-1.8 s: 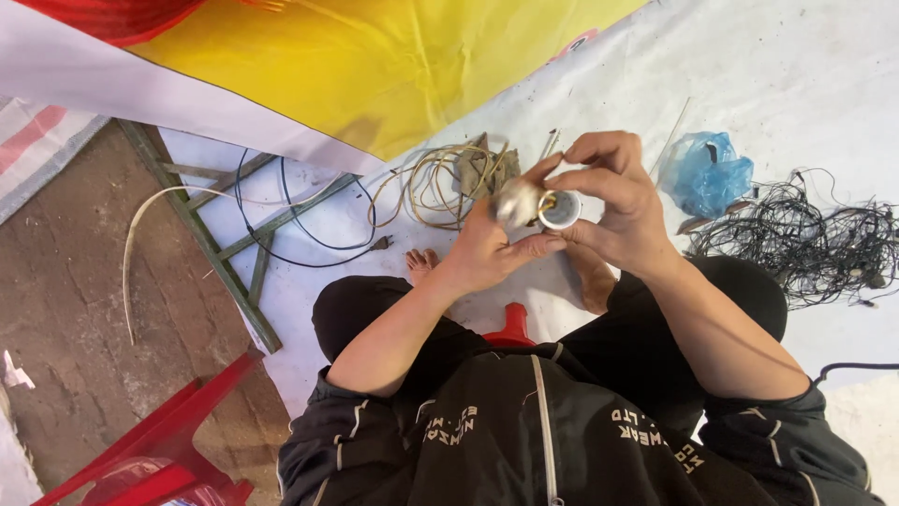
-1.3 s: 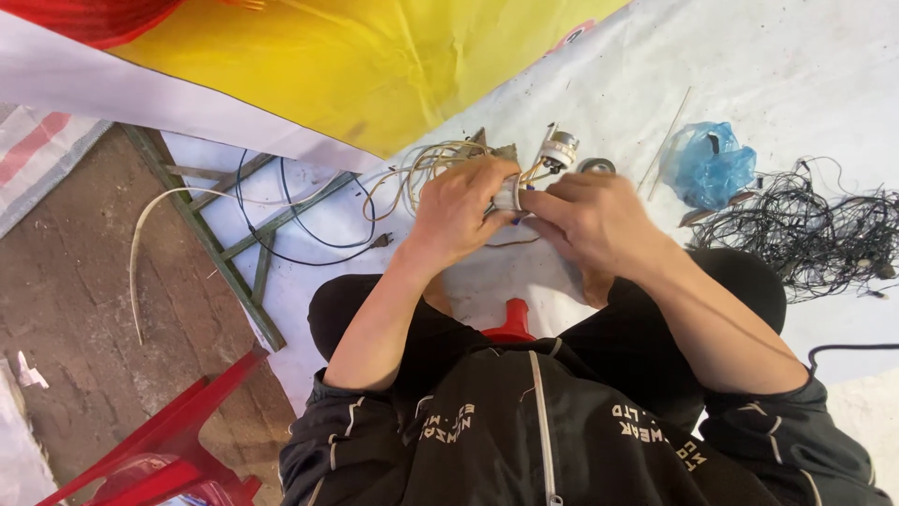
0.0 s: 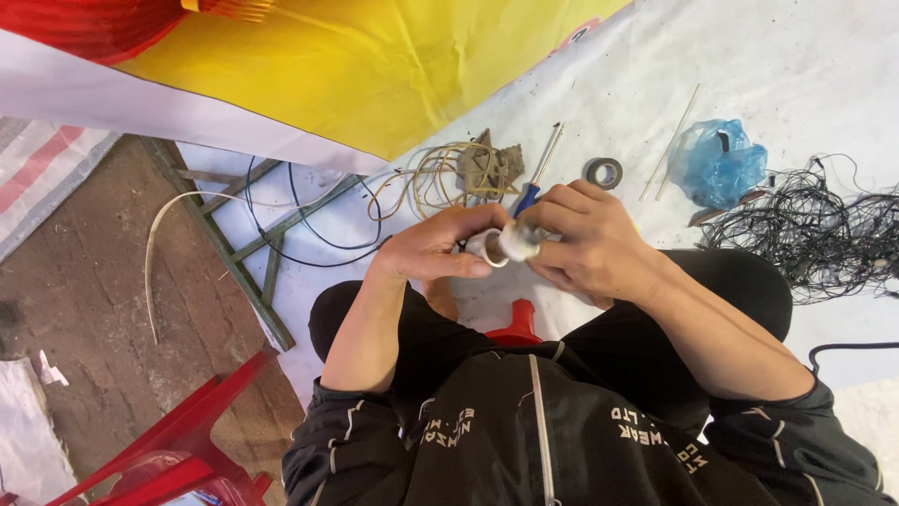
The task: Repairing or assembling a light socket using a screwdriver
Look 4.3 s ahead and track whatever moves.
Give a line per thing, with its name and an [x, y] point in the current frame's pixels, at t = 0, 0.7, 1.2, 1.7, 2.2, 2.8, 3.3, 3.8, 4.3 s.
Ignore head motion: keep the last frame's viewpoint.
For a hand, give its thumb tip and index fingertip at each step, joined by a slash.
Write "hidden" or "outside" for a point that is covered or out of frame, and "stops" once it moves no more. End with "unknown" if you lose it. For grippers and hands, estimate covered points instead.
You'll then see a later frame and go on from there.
white socket core with metal sleeve: [518, 240] [506, 212] [507, 215] [490, 143] [497, 169] [499, 178] [508, 189] [509, 186] [515, 178]
cream ribbed socket cap: [487, 247] [479, 233] [479, 233] [512, 175] [535, 170] [537, 175] [536, 188] [539, 188] [549, 182]
coiled beige electrical cord: [447, 177] [432, 176] [398, 179] [403, 172] stops
left hand: [484, 265]/[513, 245] [500, 257]/[493, 204] [499, 246]/[493, 206] [481, 185]/[505, 134] [501, 190]/[493, 148] [501, 195]/[494, 156] [512, 203]/[508, 167] [511, 200]/[506, 161] [524, 214]/[513, 150]
right hand: [517, 249]/[531, 253] [535, 214]/[547, 210] [522, 249]/[523, 193] [508, 202]/[517, 158] [529, 191]/[537, 148] [536, 195]/[537, 150] [537, 205]/[527, 161] [531, 212]/[539, 169] [543, 205]/[550, 165]

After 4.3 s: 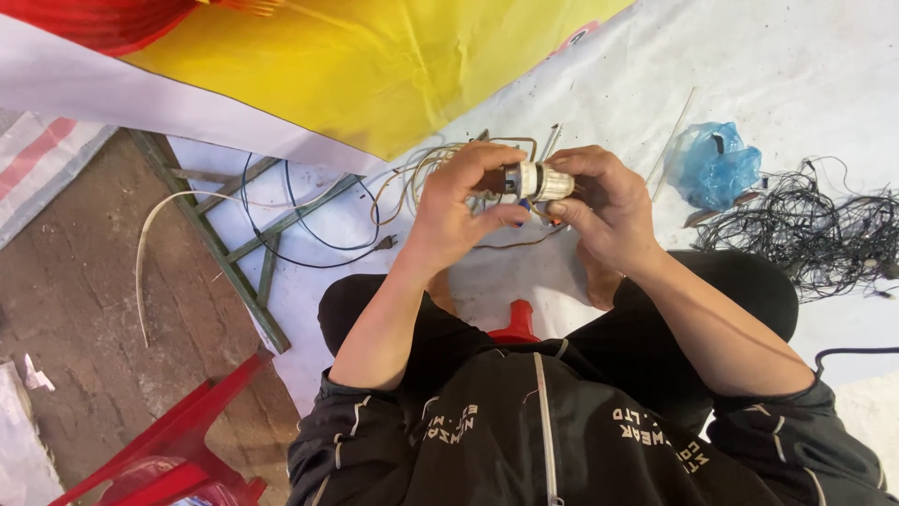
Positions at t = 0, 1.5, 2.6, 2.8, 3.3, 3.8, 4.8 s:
left hand: [532, 215]/[521, 152] [522, 206]/[521, 176] [533, 208]/[530, 160] [530, 208]/[521, 166] [523, 196]/[522, 170] [524, 204]/[519, 162] [514, 181]/[519, 174]
right hand: [549, 206]/[556, 167] [539, 206]/[533, 180] [545, 205]/[543, 173] [543, 209]/[541, 174] [539, 207]/[536, 178] [547, 201]/[545, 167] [545, 192]/[545, 171]

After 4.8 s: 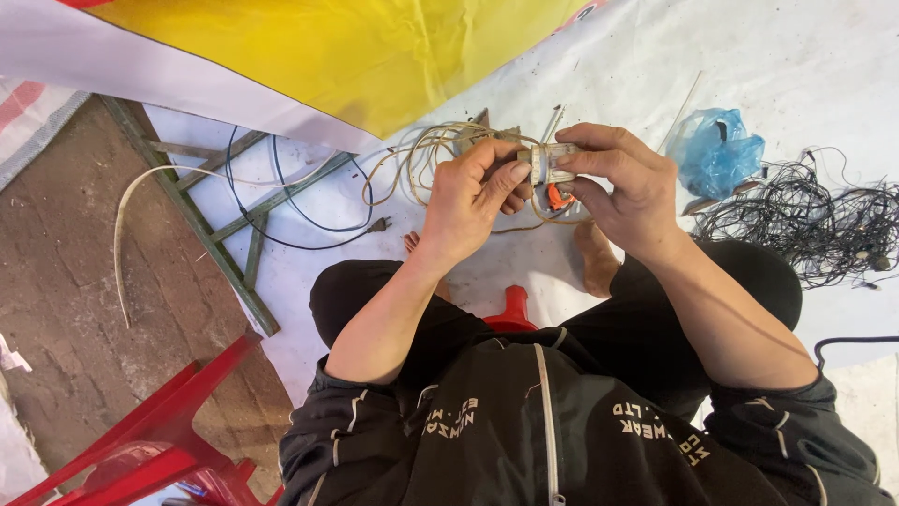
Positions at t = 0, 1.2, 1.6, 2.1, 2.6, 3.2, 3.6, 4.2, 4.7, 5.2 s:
left hand: [524, 166]/[529, 158] [528, 174]/[528, 162] [524, 172]/[527, 159] [529, 178]/[526, 157] [531, 182]/[525, 156] [527, 167]/[534, 163] [539, 175]/[512, 169] [519, 146]/[501, 193] [525, 144]/[505, 183] [523, 145]/[498, 184]
right hand: [556, 178]/[558, 156] [562, 178]/[577, 162] [565, 187]/[581, 154] [555, 191]/[566, 163] [562, 194]/[570, 155] [559, 189]/[567, 148] [555, 192]/[554, 153] [545, 190]/[547, 163] [550, 187]/[562, 151] [549, 193]/[557, 156]

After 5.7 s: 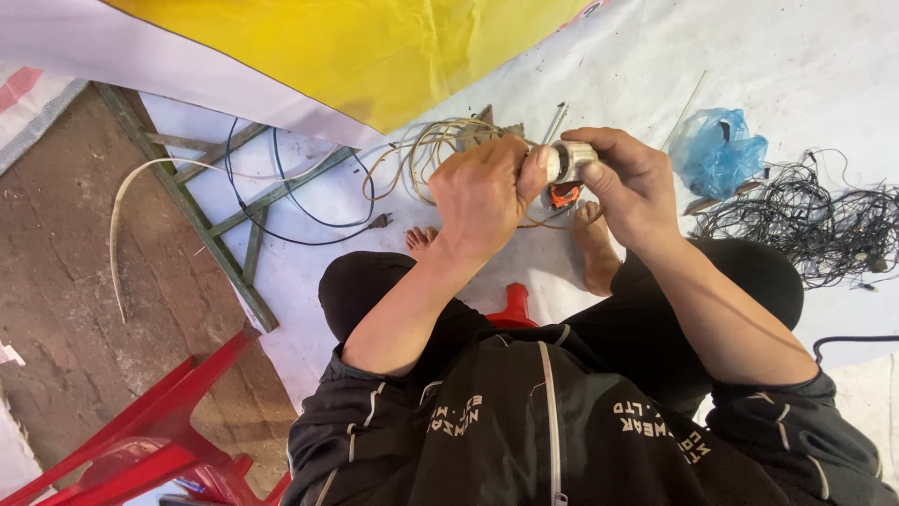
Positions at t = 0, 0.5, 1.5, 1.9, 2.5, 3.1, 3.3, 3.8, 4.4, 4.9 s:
white socket core with metal sleeve: [546, 163] [550, 161] [541, 170] [548, 174] [511, 146] [522, 155] [524, 145] [520, 150] [531, 159] [504, 145]
cream ribbed socket cap: [576, 160] [576, 162] [565, 173] [572, 177] [541, 149] [548, 156] [552, 147] [550, 153] [563, 159] [571, 160]
coiled beige electrical cord: [431, 153] [431, 153] [431, 153] [431, 153] [434, 153] [447, 156] [450, 156] [449, 153] [448, 152] [432, 148]
left hand: [543, 149]/[511, 180] [543, 148]/[519, 172] [537, 136]/[519, 194] [541, 153]/[528, 185] [541, 164]/[537, 120] [550, 170]/[550, 127] [553, 162]/[552, 113] [551, 169]/[551, 118] [555, 181]/[559, 131] [513, 164]/[514, 120]
right hand: [584, 164]/[569, 138] [573, 165]/[562, 146] [556, 189]/[561, 157] [557, 197]/[567, 158] [558, 189]/[577, 128] [572, 158]/[566, 166] [552, 179]/[577, 134] [565, 170]/[568, 173] [556, 206]/[579, 136] [572, 180]/[582, 137]

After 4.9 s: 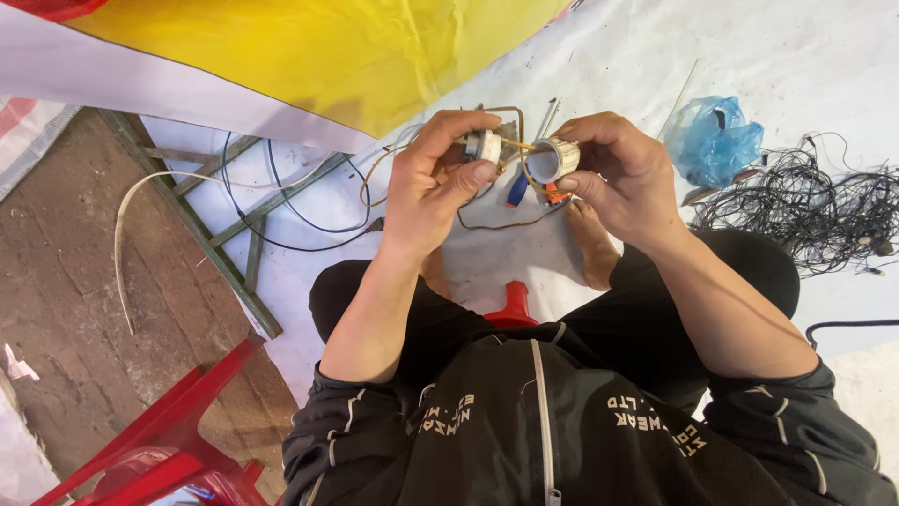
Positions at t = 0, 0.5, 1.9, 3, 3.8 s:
white socket core with metal sleeve: [483, 148] [483, 151] [520, 162] [531, 167] [529, 161]
left hand: [492, 165]/[492, 122] [489, 168]/[486, 126] [510, 170]/[508, 133] [528, 173]/[525, 142] [521, 160]/[520, 136]
right hand: [555, 179]/[564, 135] [557, 185]/[566, 140] [537, 177]/[556, 152] [552, 186]/[564, 163] [546, 186]/[560, 150]

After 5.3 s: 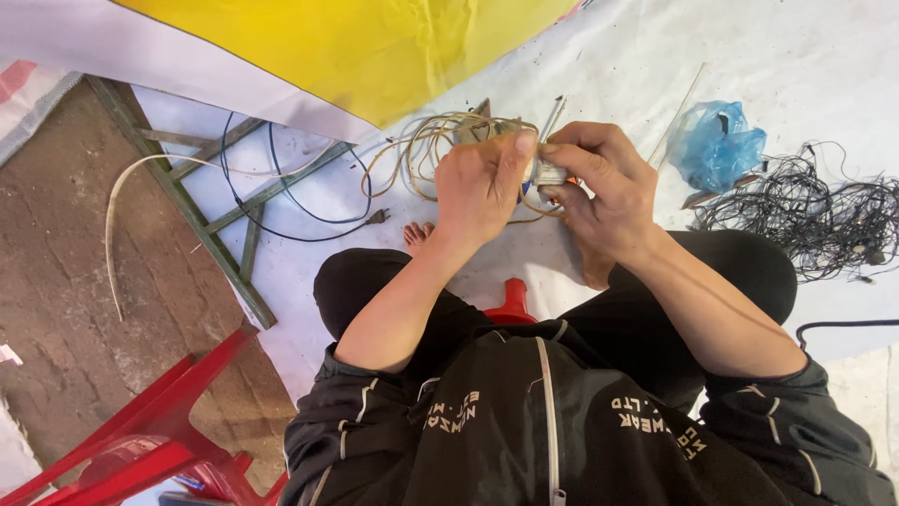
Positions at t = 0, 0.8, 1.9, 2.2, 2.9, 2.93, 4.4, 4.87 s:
white socket core with metal sleeve: [531, 166] [531, 153] [548, 157] [559, 166] [542, 151] [539, 150] [545, 152] [548, 153]
cream ribbed socket cap: [552, 166] [556, 154] [579, 155] [580, 165] [572, 151] stops
left hand: [532, 132]/[502, 187] [521, 122]/[510, 176] [545, 130]/[520, 171] [557, 148]/[538, 161] [535, 115]/[512, 170] [532, 116]/[513, 169] [532, 117]/[521, 166] [541, 126]/[521, 165]
right hand: [540, 182]/[544, 147] [539, 189]/[549, 125] [554, 202]/[568, 148] [587, 141]/[575, 179] [546, 180]/[567, 130] [549, 170]/[568, 130] [537, 158]/[565, 144] [544, 179]/[573, 141]

